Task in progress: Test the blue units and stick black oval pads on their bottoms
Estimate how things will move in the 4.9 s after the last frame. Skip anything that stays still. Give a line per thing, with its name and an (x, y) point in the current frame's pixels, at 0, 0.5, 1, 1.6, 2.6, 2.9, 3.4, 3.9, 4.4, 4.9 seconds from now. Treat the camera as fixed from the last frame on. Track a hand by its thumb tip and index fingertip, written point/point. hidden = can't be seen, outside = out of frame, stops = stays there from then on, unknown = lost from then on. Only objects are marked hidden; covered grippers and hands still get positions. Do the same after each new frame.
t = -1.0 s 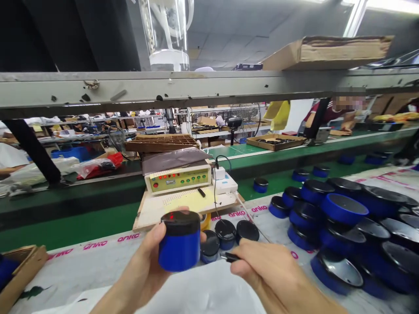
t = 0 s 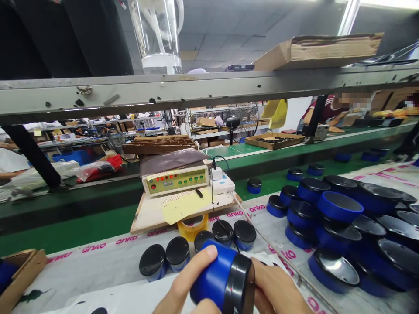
black test cable with plug: (229, 238) hidden hidden (273, 240) (186, 217) (214, 189) (179, 237) (198, 222) (245, 208) (230, 209)
blue unit with black top: hidden hidden (180, 266) (235, 258) stops
blue unit with black top: (153, 263) (153, 263) (153, 263) (153, 263) (143, 266) (116, 260) (112, 262) stops
blue unit with black top: (177, 253) (177, 253) (177, 253) (177, 253) (177, 253) (177, 253) (175, 248) (167, 253) (147, 255) (137, 259)
blue unit with black top: (254, 185) (254, 185) (254, 185) (254, 185) (254, 185) (254, 185) (254, 185) (254, 185) (225, 215) (191, 251)

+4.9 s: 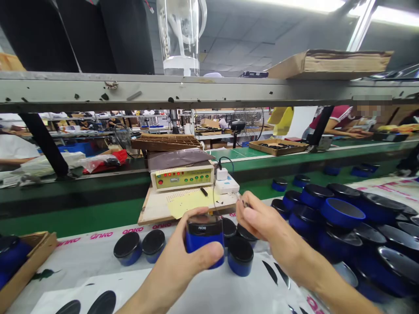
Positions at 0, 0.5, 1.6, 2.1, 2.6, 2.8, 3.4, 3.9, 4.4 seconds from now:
black test cable with plug: (244, 203) (221, 251) (229, 264) (266, 239) (252, 203) (250, 200) (242, 184) (224, 229) (224, 257)
blue unit with black top: (154, 245) (154, 245) (154, 245) (154, 245) (159, 242) (161, 242) (148, 248) (137, 245) (137, 245)
blue unit with black top: (205, 239) (201, 251) (207, 256) (178, 242) (187, 240) stops
blue unit with black top: (280, 184) (280, 184) (280, 184) (280, 184) (254, 188) (245, 189) (222, 192) (195, 257) (198, 259)
left hand: (220, 237)/(208, 206) (196, 234)/(199, 213) (200, 269)/(244, 266) (180, 251)/(182, 219) (177, 235)/(175, 223) (169, 248)/(165, 228) (151, 251)/(151, 230) (183, 225)/(202, 218) (183, 223)/(206, 226)
right hand: (235, 213)/(237, 230) (230, 255)/(242, 289) (233, 272)/(227, 276) (247, 263)/(241, 266) (251, 170)/(257, 167) unknown

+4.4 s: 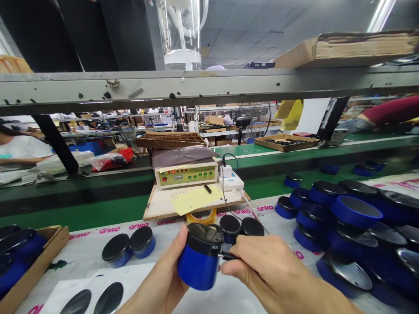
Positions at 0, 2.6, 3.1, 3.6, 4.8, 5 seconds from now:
black test cable with plug: (227, 256) (267, 238) (224, 205) (221, 223) (192, 226) (213, 205)
blue unit with black top: (214, 237) (214, 237) (212, 239) (197, 242) (163, 244) (161, 244)
blue unit with black top: (191, 237) (191, 237) (191, 237) (191, 237) (188, 239) (205, 235)
blue unit with black top: (200, 256) (207, 272) stops
right hand: (228, 262)/(237, 276) (264, 245)/(270, 260) (212, 252)/(217, 237) (215, 257)/(203, 224) (190, 240)/(191, 235) (206, 242)/(206, 235)

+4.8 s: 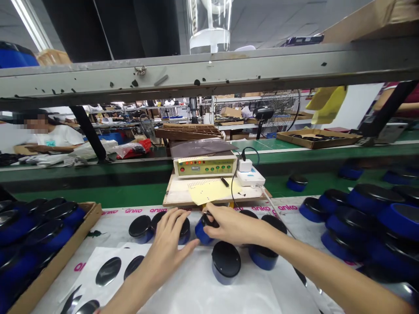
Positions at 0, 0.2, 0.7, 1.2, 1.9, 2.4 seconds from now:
black test cable with plug: (210, 216) (232, 198) (243, 212) (255, 196) (280, 203) (278, 214)
blue unit with black top: (249, 218) (249, 218) (249, 222) (246, 218) (162, 200) hidden
blue unit with black top: (206, 229) (222, 226) (225, 232) stops
blue unit with black top: (226, 262) (226, 261) (247, 260) (249, 251) stops
left hand: (193, 236)/(191, 215) (229, 270)/(223, 240) (257, 289)/(242, 244) (252, 233)/(238, 195) (171, 207)/(158, 184) unknown
right hand: (208, 230)/(209, 224) (224, 233)/(224, 227) (242, 228)/(242, 218) (245, 208)/(256, 210) (268, 184)/(265, 186) (289, 240)/(285, 235)

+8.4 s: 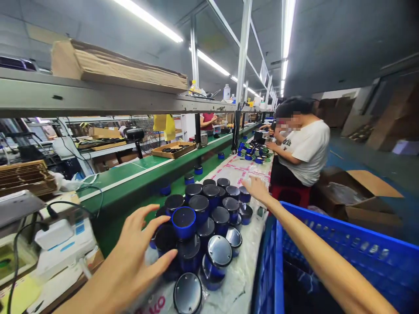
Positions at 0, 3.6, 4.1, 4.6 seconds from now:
blue unit with black top: (184, 222) (203, 174) hidden hidden
blue unit with black top: (166, 188) (166, 188) (166, 188) (149, 202)
blue unit with black top: (189, 179) (189, 179) (189, 179) (212, 178)
left hand: (168, 245)/(168, 220) (159, 204)/(170, 204) (141, 204)/(139, 204) (154, 199)/(151, 196)
right hand: (238, 180)/(240, 174) (197, 185)/(200, 164) unknown

